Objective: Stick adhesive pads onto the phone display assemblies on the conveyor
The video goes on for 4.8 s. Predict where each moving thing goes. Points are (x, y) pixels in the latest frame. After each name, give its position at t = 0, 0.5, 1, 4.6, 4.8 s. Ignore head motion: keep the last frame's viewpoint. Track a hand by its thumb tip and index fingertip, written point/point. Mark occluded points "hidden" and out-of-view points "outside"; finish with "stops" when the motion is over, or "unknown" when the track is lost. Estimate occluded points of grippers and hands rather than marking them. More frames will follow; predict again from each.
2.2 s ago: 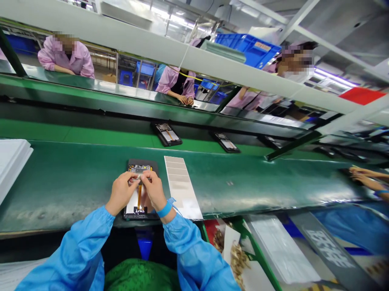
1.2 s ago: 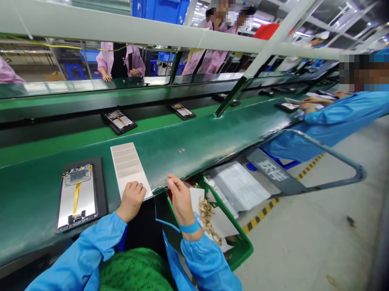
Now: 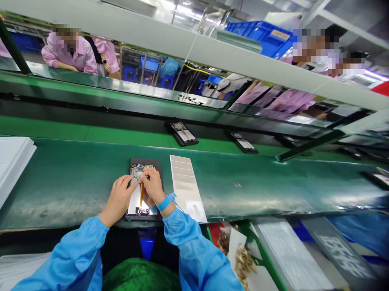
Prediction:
flat silver battery: hidden hidden hidden outside (107, 229)
tan backing strip: hidden hidden hidden outside (121, 210)
tan backing strip: hidden hidden hidden outside (93, 248)
left hand: (130, 190)/(138, 184) (133, 189)/(141, 181) (138, 188)/(141, 184) outside (102, 218)/(97, 203)
right hand: (142, 176)/(141, 177) (141, 175)/(140, 177) (152, 179)/(150, 175) unknown

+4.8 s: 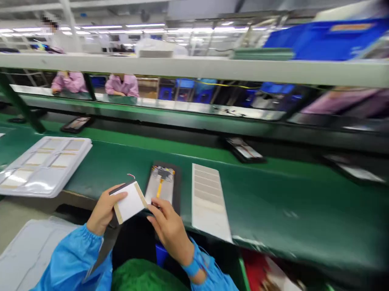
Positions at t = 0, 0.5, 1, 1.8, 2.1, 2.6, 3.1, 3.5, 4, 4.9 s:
flat silver battery: (129, 201) (189, 227) (207, 235) (206, 240) (206, 231) (214, 238) (225, 259) (204, 240) (135, 202) (161, 193)
tan backing strip: (140, 194) (201, 223) (224, 239) (229, 235) (241, 255) hidden hidden hidden hidden hidden
tan backing strip: (118, 213) (176, 233) (194, 243) (193, 248) (195, 237) (208, 244) hidden hidden hidden hidden
left hand: (126, 193)/(125, 185) (191, 211)/(189, 207) (214, 225)/(209, 217) (210, 225)/(208, 217) (203, 212)/(209, 208) (215, 217)/(218, 214) (224, 238)/(231, 236) (195, 221)/(195, 209) (134, 197)/(129, 185) (160, 188)/(154, 178)
right hand: (155, 218)/(148, 209) (212, 252)/(202, 241) (242, 260)/(238, 257) (255, 253)/(250, 252) (262, 268)/(253, 259) (216, 270)/(208, 269) outside (201, 259)/(202, 230) (161, 192)/(159, 193) (181, 205)/(178, 198)

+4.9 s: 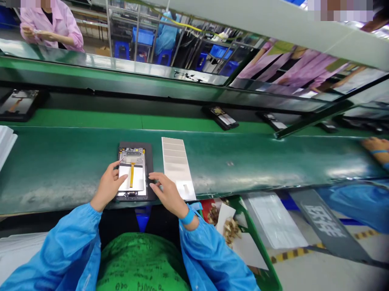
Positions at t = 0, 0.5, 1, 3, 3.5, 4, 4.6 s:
right hand: (153, 184)/(149, 178) (145, 193)/(141, 179) (144, 190)/(140, 179) (222, 246)/(221, 232) (279, 283)/(276, 277) outside (331, 266)/(324, 266)

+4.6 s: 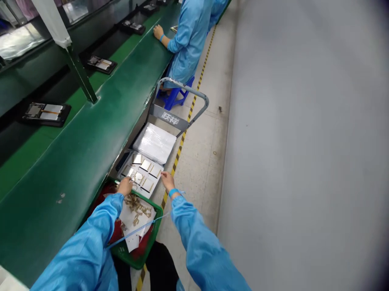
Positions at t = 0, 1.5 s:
left hand: (135, 182)/(133, 178) (134, 158)/(133, 157)
right hand: (160, 172)/(161, 172) (142, 162)/(140, 161)

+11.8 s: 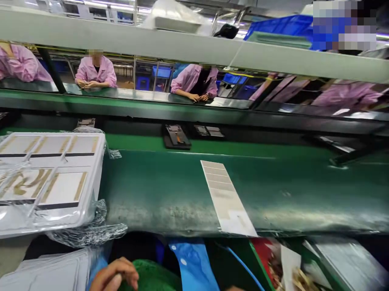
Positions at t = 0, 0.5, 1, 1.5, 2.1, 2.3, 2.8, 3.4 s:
white sheet of adhesive pads: (226, 196) (226, 196) (226, 196) (226, 196) (247, 205) (262, 204) stops
phone display assembly on black foam: (176, 136) (176, 136) (176, 136) (176, 136) (176, 136) (176, 136) (189, 142) (190, 152)

